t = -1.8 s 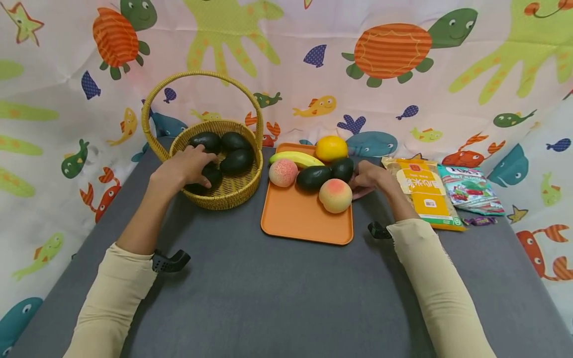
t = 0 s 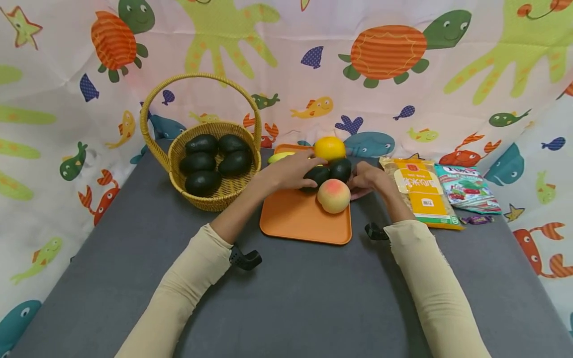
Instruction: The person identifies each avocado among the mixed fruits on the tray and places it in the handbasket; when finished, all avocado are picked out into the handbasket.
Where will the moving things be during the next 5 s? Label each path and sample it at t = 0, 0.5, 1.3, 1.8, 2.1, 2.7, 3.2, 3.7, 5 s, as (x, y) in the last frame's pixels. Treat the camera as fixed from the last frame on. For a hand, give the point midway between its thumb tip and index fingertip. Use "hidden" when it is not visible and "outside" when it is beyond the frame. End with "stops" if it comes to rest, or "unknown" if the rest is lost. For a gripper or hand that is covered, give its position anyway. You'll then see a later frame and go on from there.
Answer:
dark green avocado: (313, 177) (316, 177) (318, 166) (310, 161) (281, 155) (240, 164) (239, 175) (238, 177) (237, 179)
left hand: (323, 175) (327, 182) (331, 169) (323, 164) (293, 157) (251, 166) (253, 174) (250, 170) (339, 159)

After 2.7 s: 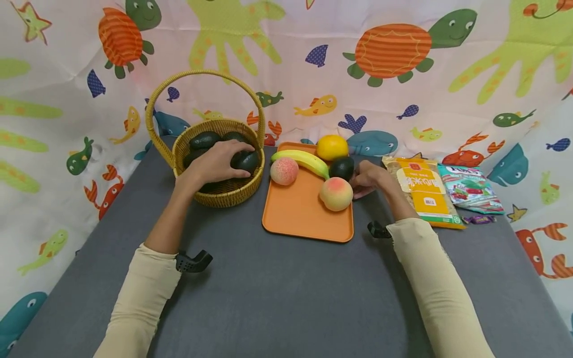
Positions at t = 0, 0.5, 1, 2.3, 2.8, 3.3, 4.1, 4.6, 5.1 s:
dark green avocado: (244, 161) (243, 172) (241, 174) stops
dark green avocado: (341, 169) (341, 169) (341, 169) (341, 169) (341, 169) (343, 166) (344, 156) (322, 150) (270, 150)
left hand: (254, 163) (257, 171) (253, 167) (342, 157) (351, 167) (350, 168) (351, 156) (330, 155) (277, 153)

